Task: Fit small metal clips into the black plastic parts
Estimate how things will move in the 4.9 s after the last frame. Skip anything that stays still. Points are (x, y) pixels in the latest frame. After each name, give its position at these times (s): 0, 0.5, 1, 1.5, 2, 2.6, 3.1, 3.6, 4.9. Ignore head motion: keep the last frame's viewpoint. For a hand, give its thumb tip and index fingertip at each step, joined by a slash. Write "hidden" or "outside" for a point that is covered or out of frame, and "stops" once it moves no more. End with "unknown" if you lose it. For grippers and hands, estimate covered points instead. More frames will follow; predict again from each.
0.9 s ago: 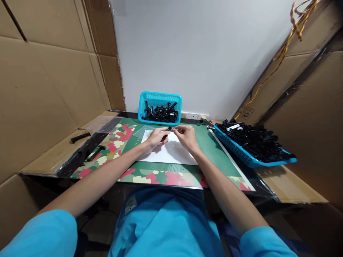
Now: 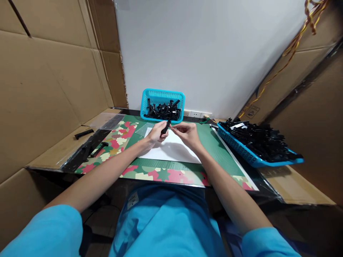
black plastic part: (166, 128) (166, 125) (167, 126) (168, 126) (168, 126) (167, 127) (164, 131) (168, 128) (173, 137)
left hand: (169, 121)/(171, 127) (168, 118)/(169, 123) (170, 119)/(168, 125) (171, 119)/(168, 126) (171, 121)/(169, 127) (171, 121)/(169, 127) (168, 119)/(172, 128) (173, 130)/(171, 128) (173, 141)/(169, 143)
right hand: (171, 128)/(172, 129) (169, 132)/(167, 130) (168, 134)/(166, 133) (169, 133)/(168, 133) (171, 135)/(169, 135) (168, 132)/(167, 131) (169, 131)/(169, 131) (173, 129)/(175, 128) (170, 129)/(174, 132)

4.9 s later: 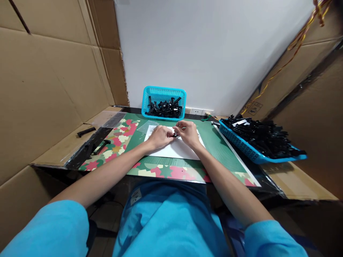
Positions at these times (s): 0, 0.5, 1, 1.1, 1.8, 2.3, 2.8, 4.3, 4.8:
black plastic part: (175, 134) (175, 134) (155, 116) (153, 115) (157, 117) (167, 123) (166, 124) (165, 122) (164, 121)
left hand: (175, 138)/(171, 141) (174, 138)/(170, 141) (162, 114)/(158, 114) (159, 113)/(155, 113) (163, 118)/(163, 118) (175, 123)/(173, 125) (174, 123)/(173, 126) (170, 124)/(167, 123) (169, 123)/(165, 122)
right hand: (172, 126)/(176, 129) (174, 128)/(176, 132) (180, 122)/(176, 125) (175, 126)/(172, 129) (167, 135)/(168, 136) (175, 122)/(175, 123) (177, 120)/(175, 120) (180, 129)/(179, 130) (175, 134)/(174, 136)

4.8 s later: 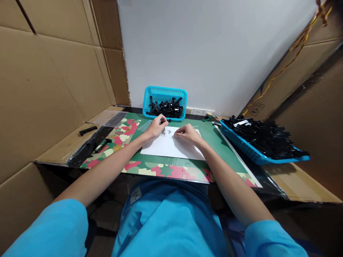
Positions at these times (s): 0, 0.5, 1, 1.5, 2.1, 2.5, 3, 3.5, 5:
black plastic part: (165, 121) (168, 123) (170, 126) (170, 126) (171, 126) (172, 127) (170, 124) (171, 126) (173, 133)
left hand: (169, 123)/(166, 122) (172, 124)/(170, 124) (175, 127)/(174, 128) (175, 128)/(177, 131) (175, 128)/(177, 131) (176, 129)/(178, 132) (176, 126)/(179, 127) (177, 127)/(179, 128) (176, 127)/(174, 129)
right hand: (176, 134)/(175, 135) (187, 131)/(185, 130) (184, 130)/(183, 131) (186, 126)/(184, 126) (189, 125)/(188, 124) (186, 126)/(187, 125) (181, 124)/(182, 122) (189, 118)/(190, 117) (181, 127)/(184, 128)

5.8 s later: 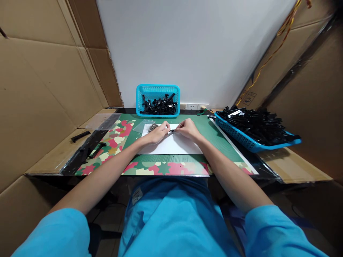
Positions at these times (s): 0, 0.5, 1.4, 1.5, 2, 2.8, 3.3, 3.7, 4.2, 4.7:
black plastic part: (171, 131) (172, 132) (170, 132) (170, 131) (170, 132) (169, 132) (170, 132) (169, 121) (206, 122) (193, 127)
left hand: (171, 128)/(169, 131) (172, 130)/(170, 133) (171, 129)/(167, 130) (170, 128)/(167, 129) (170, 129)/(167, 130) (171, 129)/(167, 131) (171, 129)/(168, 131) (174, 117)/(170, 118) (203, 124)/(198, 125) (187, 133)/(186, 133)
right hand: (176, 131)/(177, 131) (177, 131)/(177, 131) (175, 130)/(176, 133) (174, 129)/(177, 133) (175, 122)/(173, 125) (174, 121)/(174, 127) (174, 123)/(173, 128) (182, 113)/(178, 119) (178, 122)/(177, 121) (177, 117)/(177, 122)

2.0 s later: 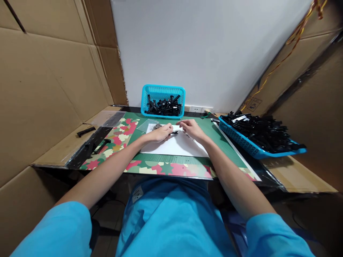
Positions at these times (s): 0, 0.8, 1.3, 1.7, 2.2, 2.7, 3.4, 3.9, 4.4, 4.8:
black plastic part: (174, 133) (173, 133) (174, 133) (174, 122) (213, 125) (199, 130) (264, 136) (261, 119) (230, 107) (231, 108)
left hand: (175, 130)/(171, 131) (175, 130)/(171, 132) (175, 130)/(172, 132) (179, 118)/(176, 119) (210, 127)/(204, 127) (193, 135)/(191, 135) (266, 145)/(277, 135) (269, 112)/(263, 120) (232, 106)/(230, 110) (233, 107)/(229, 111)
right hand: (179, 123)/(177, 127) (178, 122)/(178, 128) (179, 124)/(176, 129) (187, 115)/(183, 120) (183, 123)/(182, 122) (182, 118)/(182, 123) (175, 120)/(174, 123) (170, 123)/(170, 125) unknown

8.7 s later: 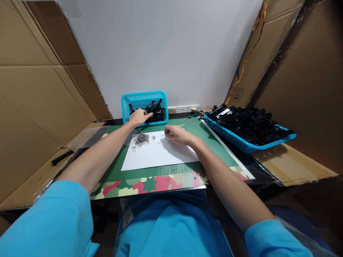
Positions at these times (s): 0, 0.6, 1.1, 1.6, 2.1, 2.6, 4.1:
black plastic part: hidden (145, 110) (156, 130) (153, 132) (154, 133) (152, 134) (147, 128)
right hand: (169, 135)/(167, 137) (163, 129)/(163, 128) (161, 129)/(162, 126) (157, 134)/(159, 131) (159, 130)/(161, 129) (156, 132)/(158, 130) (160, 143)/(161, 143)

